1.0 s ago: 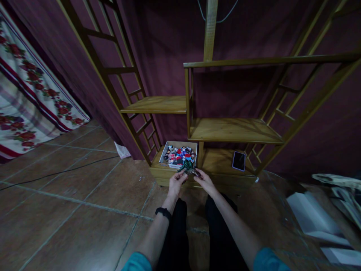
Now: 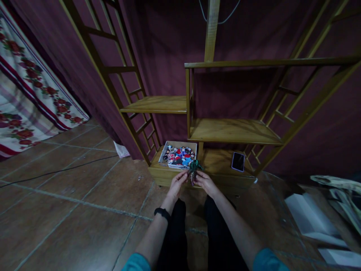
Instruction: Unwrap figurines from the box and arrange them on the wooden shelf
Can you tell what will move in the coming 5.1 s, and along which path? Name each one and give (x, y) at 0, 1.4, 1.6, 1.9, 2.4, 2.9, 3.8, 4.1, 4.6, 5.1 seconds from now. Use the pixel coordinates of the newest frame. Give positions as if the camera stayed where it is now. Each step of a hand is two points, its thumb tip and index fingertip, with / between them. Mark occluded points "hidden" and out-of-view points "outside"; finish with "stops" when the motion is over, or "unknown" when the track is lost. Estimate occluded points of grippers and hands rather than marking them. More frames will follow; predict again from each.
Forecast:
green bonsai tree figurine: (193, 169) (193, 171) (193, 170) (193, 170) (192, 170) (192, 169) (187, 169) (186, 169) stops

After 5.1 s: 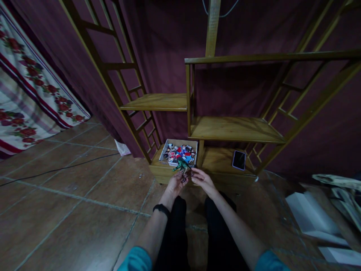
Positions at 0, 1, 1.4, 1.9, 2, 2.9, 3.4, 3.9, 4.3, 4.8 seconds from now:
green bonsai tree figurine: (183, 168) (183, 168) (183, 167) (183, 167) (183, 167) (190, 168) (194, 170) (199, 171) (201, 172) (200, 174)
left hand: (183, 175)/(184, 170) (185, 175)/(188, 174) (185, 175)/(187, 174) (185, 176)/(188, 174) (184, 175)/(186, 171) (187, 174)/(186, 172) (191, 176)/(189, 176) (195, 181)/(194, 176) (196, 184)/(197, 174) (193, 184)/(198, 175)
right hand: (193, 180)/(192, 169) (195, 178)/(192, 172) (195, 178)/(191, 171) (195, 178)/(192, 171) (195, 177)/(193, 170) (196, 176)/(196, 169) (196, 177)/(195, 172) (198, 176)/(198, 173) (200, 176)/(199, 173) unknown

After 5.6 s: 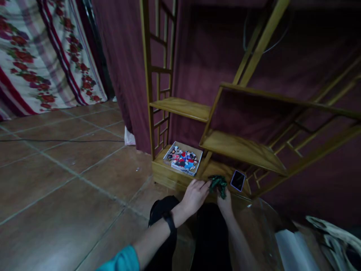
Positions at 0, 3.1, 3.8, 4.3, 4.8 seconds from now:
green bonsai tree figurine: (218, 184) (316, 82) (316, 82) hidden hidden
left hand: (208, 191)/(213, 183) (312, 77)/(318, 66) (178, 162)/(179, 162) (167, 152)/(166, 150) (166, 150)/(166, 148)
right hand: (215, 187)/(215, 182) (337, 84)/(333, 81) (205, 179)/(203, 178) (184, 159)/(182, 159) (178, 158)/(177, 159)

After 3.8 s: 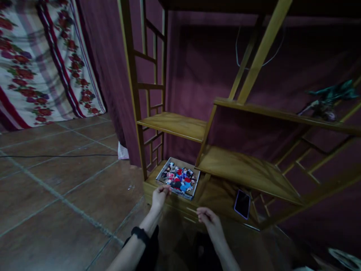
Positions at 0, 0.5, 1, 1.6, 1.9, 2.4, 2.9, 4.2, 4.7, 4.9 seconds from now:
clear glass deer figurine: (171, 177) (171, 177) (170, 176) (178, 173) (177, 173) (176, 173) (179, 172) (178, 174) (175, 171) (175, 171)
left hand: (171, 188)/(172, 188) (160, 173)/(159, 170) (159, 170)/(159, 168) (174, 174)/(174, 174) (174, 176)/(173, 175) (174, 177)/(173, 175) (176, 176)/(174, 175) (175, 174)/(178, 171) (173, 172)/(174, 169) (173, 172)/(173, 169)
right hand: (203, 215)/(201, 212) (179, 180)/(177, 180) (173, 179)/(172, 180) (184, 180)/(183, 178) (183, 180)/(182, 178) (183, 178)/(181, 175) (185, 177)/(184, 174) (173, 181)/(172, 181) (176, 180)/(176, 177) (179, 178)/(178, 175)

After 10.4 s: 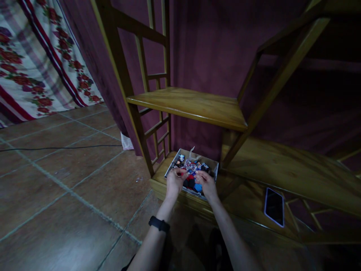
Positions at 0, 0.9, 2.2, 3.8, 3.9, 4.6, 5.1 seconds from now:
clear glass deer figurine: (191, 166) (189, 167) (186, 220) hidden hidden hidden hidden
left hand: (188, 175)/(186, 173) (184, 171)/(182, 170) (180, 230)/(176, 223) unknown
right hand: (198, 176)/(196, 173) (197, 175)/(195, 173) (203, 234)/(198, 224) unknown

